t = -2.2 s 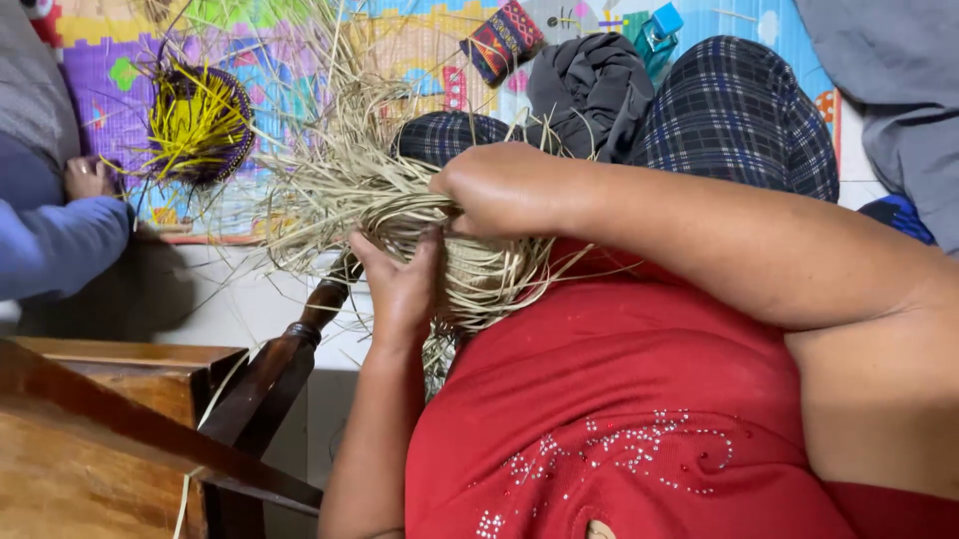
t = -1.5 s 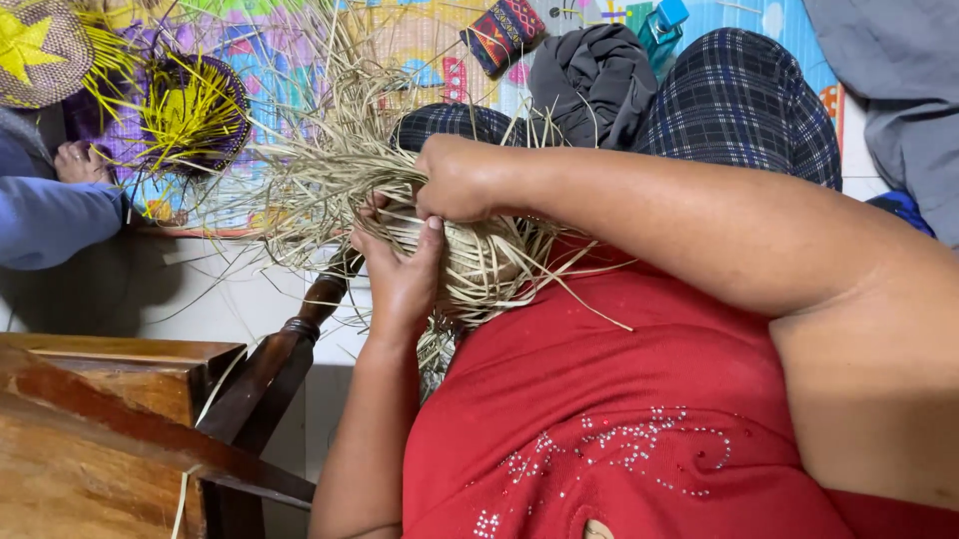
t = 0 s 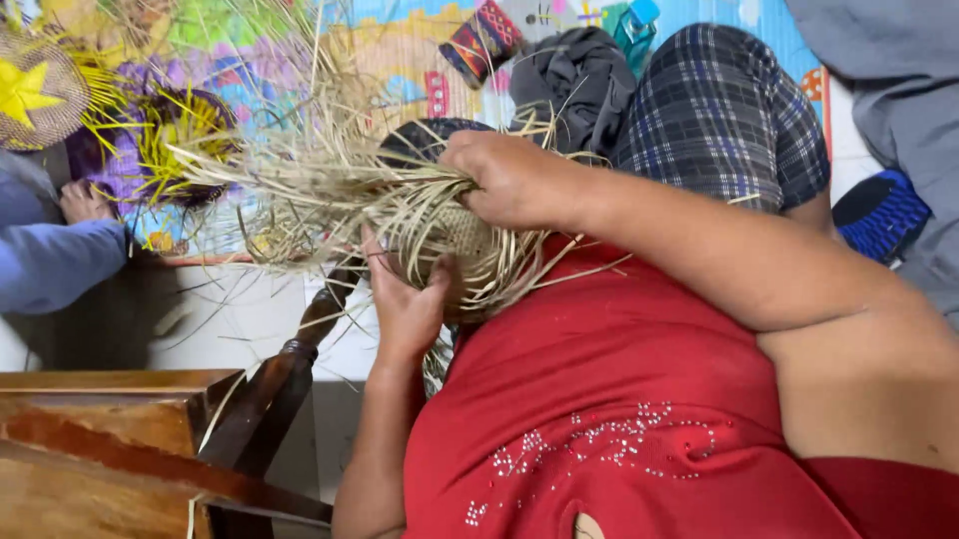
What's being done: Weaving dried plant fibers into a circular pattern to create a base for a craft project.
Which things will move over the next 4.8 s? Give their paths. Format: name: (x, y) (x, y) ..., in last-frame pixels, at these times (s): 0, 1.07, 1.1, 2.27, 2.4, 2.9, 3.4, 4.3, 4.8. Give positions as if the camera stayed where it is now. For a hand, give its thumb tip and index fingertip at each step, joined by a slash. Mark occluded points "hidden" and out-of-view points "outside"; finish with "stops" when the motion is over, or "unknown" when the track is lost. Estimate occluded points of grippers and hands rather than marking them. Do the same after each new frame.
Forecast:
left hand: (456, 267)/(370, 222) (466, 261)/(446, 226) (466, 258)/(446, 225) (464, 247)/(449, 225) (456, 255)/(445, 234) (460, 260)/(421, 223) (455, 248)/(450, 222) (444, 251)/(428, 205) (432, 232)/(354, 188)
right hand: (471, 188)/(443, 175) (452, 245)/(419, 235) (452, 247)/(422, 238) (455, 235)/(418, 223) (456, 228)/(417, 215) (453, 226)/(412, 217) (462, 224)/(415, 221) (493, 231)/(455, 233) (519, 234)/(454, 170)

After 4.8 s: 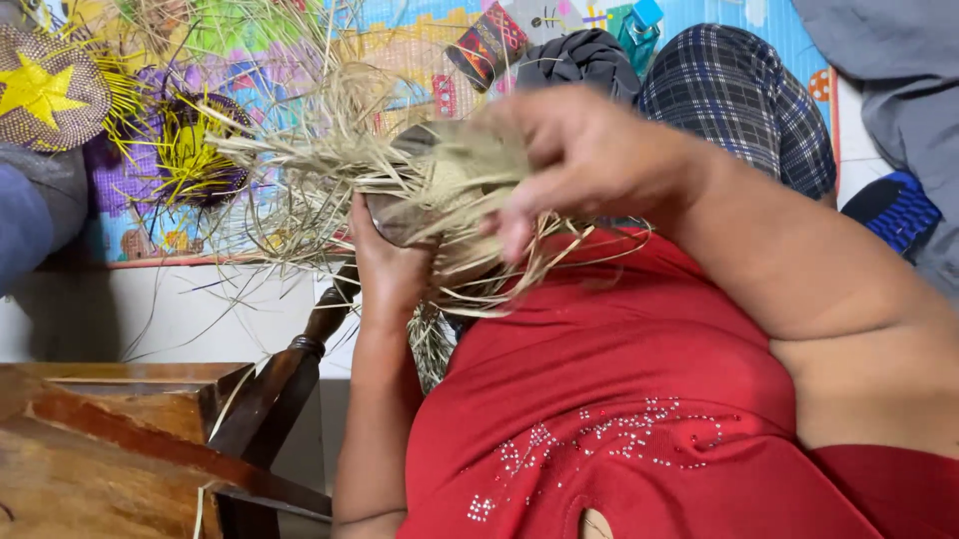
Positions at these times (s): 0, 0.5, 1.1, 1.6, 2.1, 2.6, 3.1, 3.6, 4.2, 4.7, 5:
partly woven straw basket with loose fibers: (442, 210) (442, 219) (434, 203) (433, 224) (430, 224) (422, 222) (425, 222) (418, 225) (405, 225) stops
left hand: (434, 233)/(358, 188) (445, 217)/(361, 190) (413, 221)/(358, 191) (267, 201)/(271, 207) (273, 324)/(312, 254) (406, 283)/(395, 287) (423, 279)/(401, 277) (426, 270)/(395, 268) (430, 263)/(396, 261) stops
right hand: (524, 229)/(462, 167) (802, 139)/(792, 105) (479, 276)/(448, 232) (483, 272)/(455, 237) (480, 260)/(445, 211) (466, 261)/(437, 209) (473, 256)/(442, 211) (460, 245)/(437, 211) (393, 266)/(399, 252) (404, 264)/(404, 252) (422, 268)/(408, 265)

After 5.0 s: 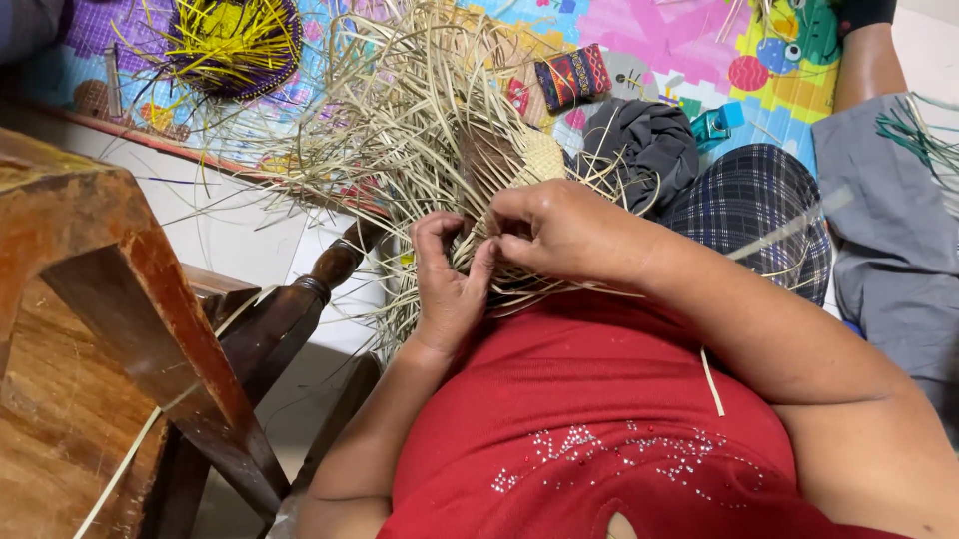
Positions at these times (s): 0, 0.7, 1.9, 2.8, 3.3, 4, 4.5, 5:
left hand: (489, 239)/(456, 224) (493, 239)/(455, 225) (493, 239)/(453, 222) (471, 241)/(461, 229) (477, 240)/(477, 248) (478, 244)/(473, 256) (475, 242)/(457, 232) (472, 240)/(462, 240)
right hand: (510, 239)/(490, 231) (513, 238)/(507, 236) (526, 249)/(516, 242) (502, 223)/(504, 219) (495, 248)/(486, 240) (492, 254)/(482, 251) (493, 238)/(484, 238) (489, 238)/(488, 240)

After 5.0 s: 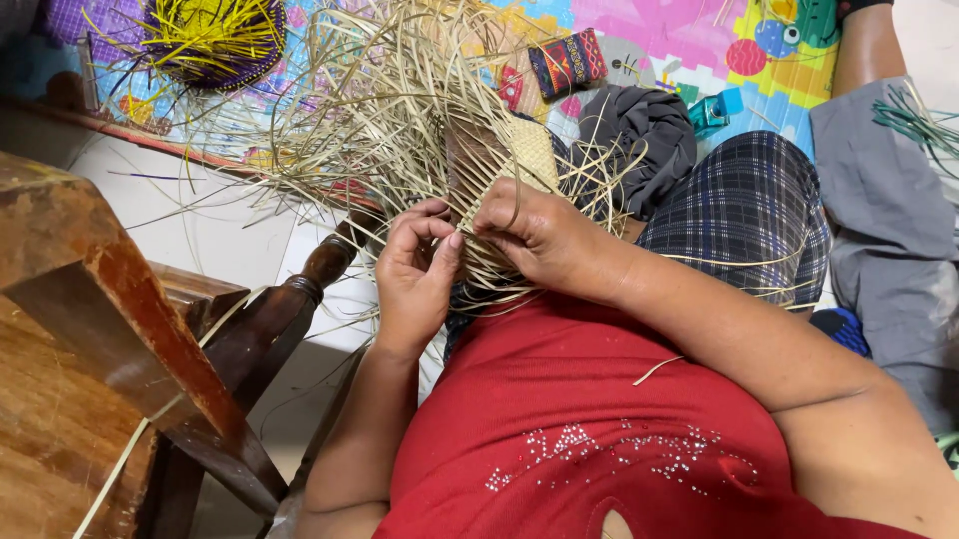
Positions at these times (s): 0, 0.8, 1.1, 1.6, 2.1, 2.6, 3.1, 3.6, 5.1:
partly woven straw basket with loose fibers: (498, 177) (496, 179) (492, 179) (491, 176) (499, 172) (493, 177) (502, 171) (508, 172) (511, 194)
left hand: (462, 235)/(452, 235) (462, 232)/(451, 230) (458, 232)/(449, 230) (461, 227)/(452, 219) (460, 227)/(454, 228) (460, 222)/(450, 221) (460, 220)/(447, 216) (452, 215)/(440, 218) (463, 228)/(442, 234)
right hand: (479, 233)/(478, 235) (481, 231)/(476, 236) (480, 226)/(474, 235) (476, 219)/(468, 223) (479, 224)/(473, 223) (471, 223)/(465, 213) (470, 220)/(472, 209) (494, 213)/(481, 208) (528, 156)/(521, 161)

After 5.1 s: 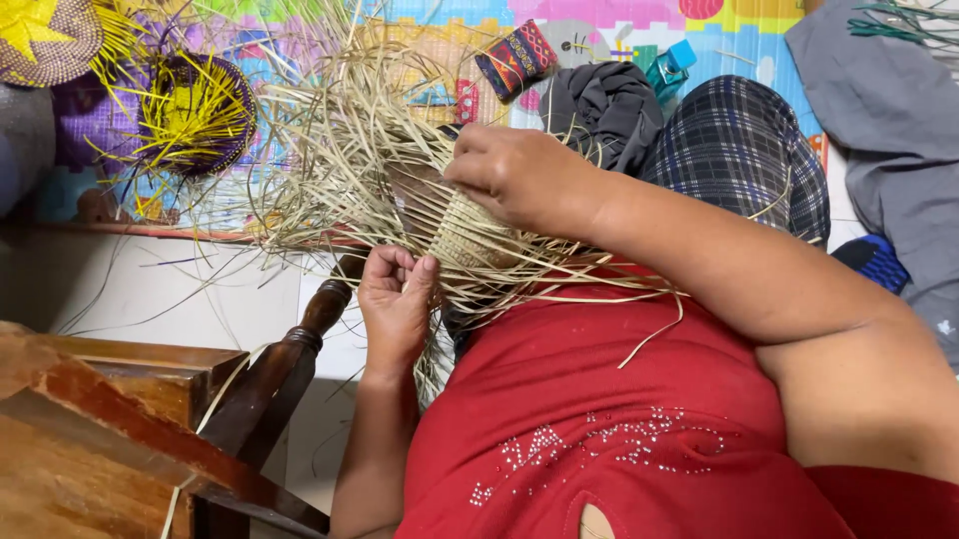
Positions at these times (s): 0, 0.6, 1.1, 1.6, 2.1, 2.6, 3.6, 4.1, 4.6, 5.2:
partly woven straw basket with loose fibers: (462, 214) (464, 221) (469, 221) (481, 218) (480, 218) (481, 217) (484, 220) (496, 219) (493, 220) (484, 223)
left hand: (430, 255)/(413, 265) (439, 267)/(420, 276) (443, 263)/(424, 275) (461, 261)/(441, 274) (463, 261)/(441, 274) (467, 262)/(446, 275) (483, 271)/(461, 286) stops
right hand: (459, 178)/(457, 184) (469, 178)/(471, 162) (477, 177)/(485, 161) (509, 184)/(513, 181) (500, 174)/(483, 168) (502, 178)/(491, 177) (494, 191)/(498, 181) (523, 182)/(531, 181) (524, 183)/(535, 182) (500, 177)/(512, 202)

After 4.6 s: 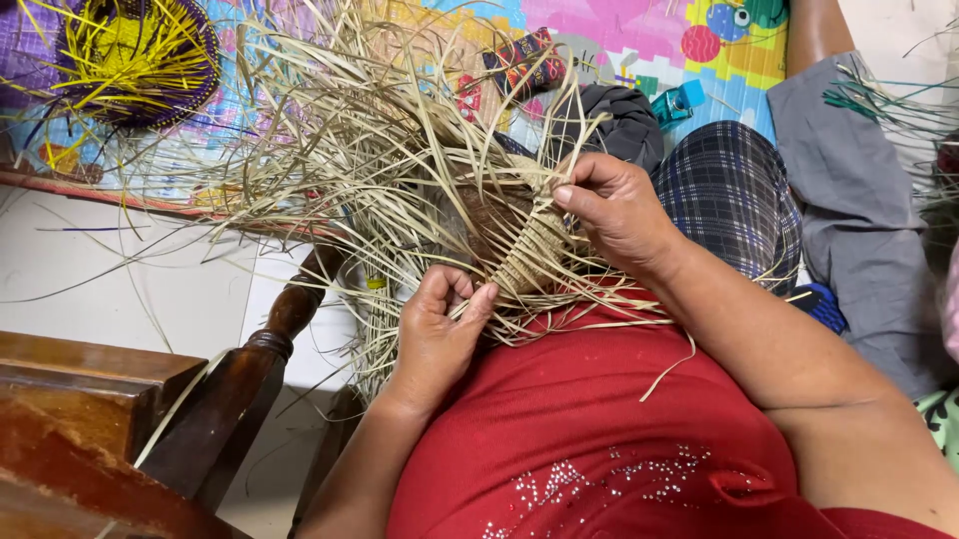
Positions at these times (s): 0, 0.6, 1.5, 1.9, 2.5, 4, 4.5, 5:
partly woven straw basket with loose fibers: (517, 232) (513, 234) (515, 232) (508, 228) (502, 228) (517, 223) (499, 223) (501, 200)
left hand: (494, 287)/(471, 296) (493, 287)/(469, 296) (493, 286)/(468, 295) (491, 282)/(465, 293) (482, 280)/(457, 292) (454, 274)/(431, 283) (459, 280)/(438, 287) (456, 288)/(433, 294)
right hand: (556, 198)/(566, 200) (548, 191)/(553, 218) (554, 186)/(551, 182) (526, 184)/(527, 173) (519, 201)/(516, 197) (499, 467)/(507, 475) (388, 497)/(386, 494) (372, 451)/(371, 453)

